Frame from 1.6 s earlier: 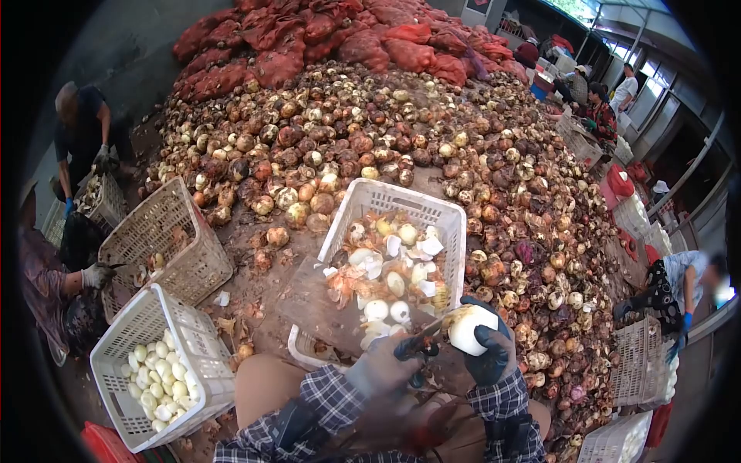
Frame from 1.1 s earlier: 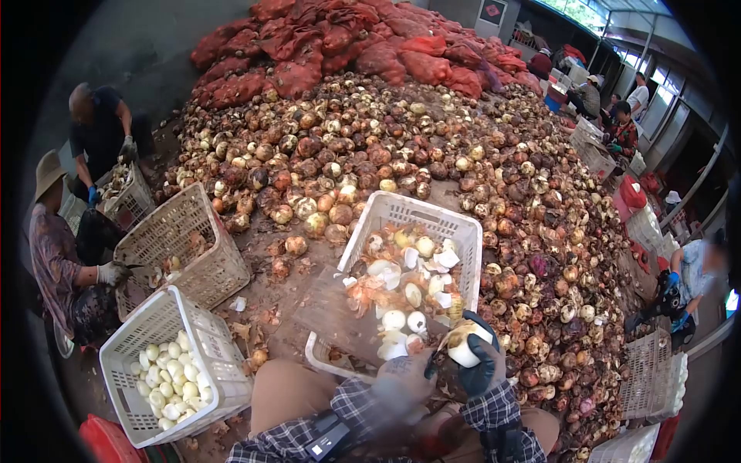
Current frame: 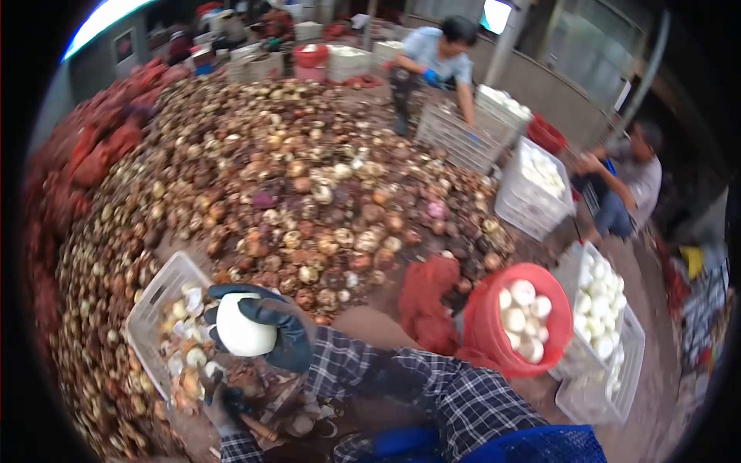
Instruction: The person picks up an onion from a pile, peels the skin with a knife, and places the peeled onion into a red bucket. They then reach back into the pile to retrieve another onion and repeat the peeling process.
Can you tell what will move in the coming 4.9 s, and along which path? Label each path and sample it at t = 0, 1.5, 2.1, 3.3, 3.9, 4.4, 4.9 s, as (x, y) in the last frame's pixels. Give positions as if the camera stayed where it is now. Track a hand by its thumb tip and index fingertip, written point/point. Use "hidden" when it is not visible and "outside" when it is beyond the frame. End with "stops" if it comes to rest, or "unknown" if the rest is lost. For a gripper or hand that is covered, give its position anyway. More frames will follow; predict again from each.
large onion with reddish-brown skin: hidden (356, 256) (356, 256) (355, 254) (249, 283) (255, 366) (255, 371)
small dark knife: (213, 384) (207, 383) (205, 387) (206, 387) (175, 349) (251, 404) (267, 387)
left hand: (220, 383)/(217, 373) (222, 386)/(219, 380) (220, 390)/(214, 382) (222, 384)/(204, 379) (195, 345)/(175, 340) (263, 408)/(243, 399) (287, 396)/(267, 391)
right hand: (253, 308)/(230, 296) (370, 282)/(376, 277) (359, 255)/(364, 255) (367, 243)/(351, 248) (269, 284)/(236, 262) (262, 376)/(242, 348) (250, 352)/(245, 341)

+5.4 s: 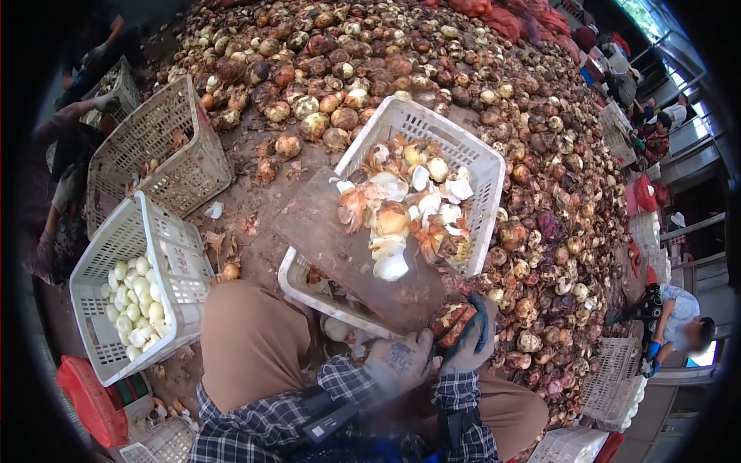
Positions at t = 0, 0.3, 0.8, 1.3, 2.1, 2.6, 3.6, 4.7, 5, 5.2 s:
large onion with reddish-brown skin: (453, 323) (454, 323) (455, 323) (442, 340) (452, 325) (459, 322) (453, 319) stops
left hand: (439, 365)/(421, 339) (435, 360)/(419, 338) (415, 354)/(404, 336) (416, 352)/(406, 328) (434, 349)/(424, 329) (422, 350)/(419, 317) (430, 355)/(421, 334) (443, 366)/(426, 337) (440, 364)/(424, 337) (438, 361)/(428, 334)
right hand: (479, 321)/(478, 303) (479, 322)/(478, 303) (489, 315)/(476, 297) (436, 354)/(465, 310) (471, 314)/(482, 299) (484, 310)/(481, 295) (471, 313)/(480, 296) (485, 313)/(482, 297) (482, 312)/(482, 297) (477, 314)/(481, 298)

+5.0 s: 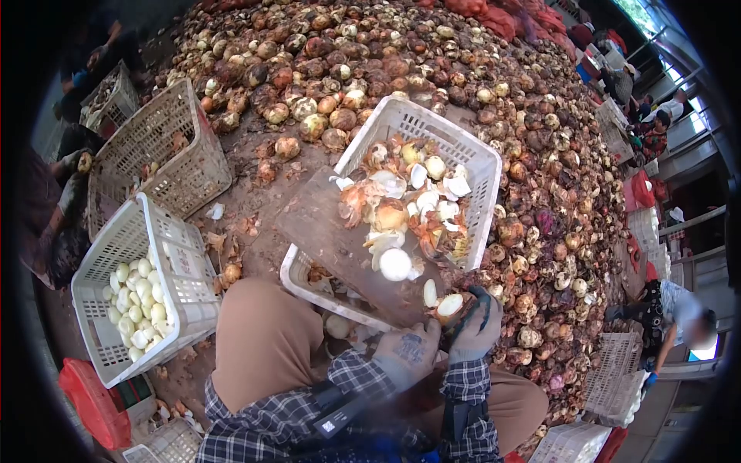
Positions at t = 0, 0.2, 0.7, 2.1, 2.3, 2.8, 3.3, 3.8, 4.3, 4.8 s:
large onion with reddish-brown skin: (453, 309) (452, 308) (453, 313) (500, 323) (488, 325) (504, 327) (526, 333) (495, 333) (523, 333) (521, 334)
small dark knife: (432, 317) (433, 315) (433, 311) (455, 282) (477, 272) (457, 299) (477, 345) (483, 345) (476, 352) (474, 352)
left hand: (440, 356)/(424, 330) (438, 353)/(428, 328) (430, 343)/(418, 318) (460, 333)/(459, 293) (470, 319)/(470, 292) (446, 322)/(452, 298) (451, 384)/(457, 353) (470, 362)/(490, 327) (467, 374)/(473, 349) (457, 369)/(459, 352)
right hand: (480, 304)/(481, 291) (476, 307)/(480, 291) (476, 306)/(478, 292) (540, 328)/(505, 300) (528, 322)/(491, 298) (523, 343)/(511, 300) (515, 361)/(545, 293) (461, 365)/(507, 295) (524, 354)/(538, 293) (509, 364)/(544, 294)

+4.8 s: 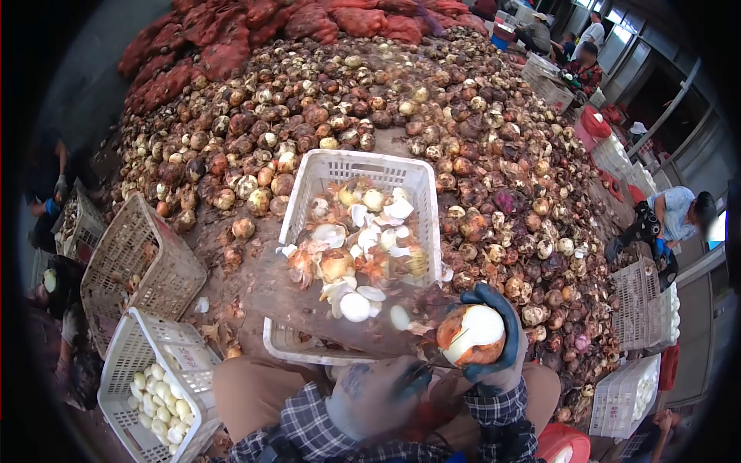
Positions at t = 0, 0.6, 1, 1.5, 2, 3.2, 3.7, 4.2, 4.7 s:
large onion with reddish-brown skin: (471, 336) (486, 328) (498, 320) (475, 322) (472, 326) (467, 331) stops
small dark knife: (434, 366) (431, 366) (431, 375) (452, 357) (431, 344) (440, 351) (432, 343) stops
left hand: (422, 386)/(419, 369) (427, 389)/(423, 373) (429, 391)/(423, 375) (416, 386)/(414, 350) (407, 373)/(400, 329) (408, 386)/(414, 332) (416, 386)/(407, 335) (414, 385)/(407, 336) (406, 383)/(405, 334)
right hand: (461, 370)/(489, 288) (486, 348)/(503, 285) (529, 337)/(511, 291) (519, 327)/(479, 297) (503, 330)/(476, 303) (480, 343)/(478, 302) (464, 349)/(482, 297) (458, 348)/(481, 296) (468, 350)/(477, 300)

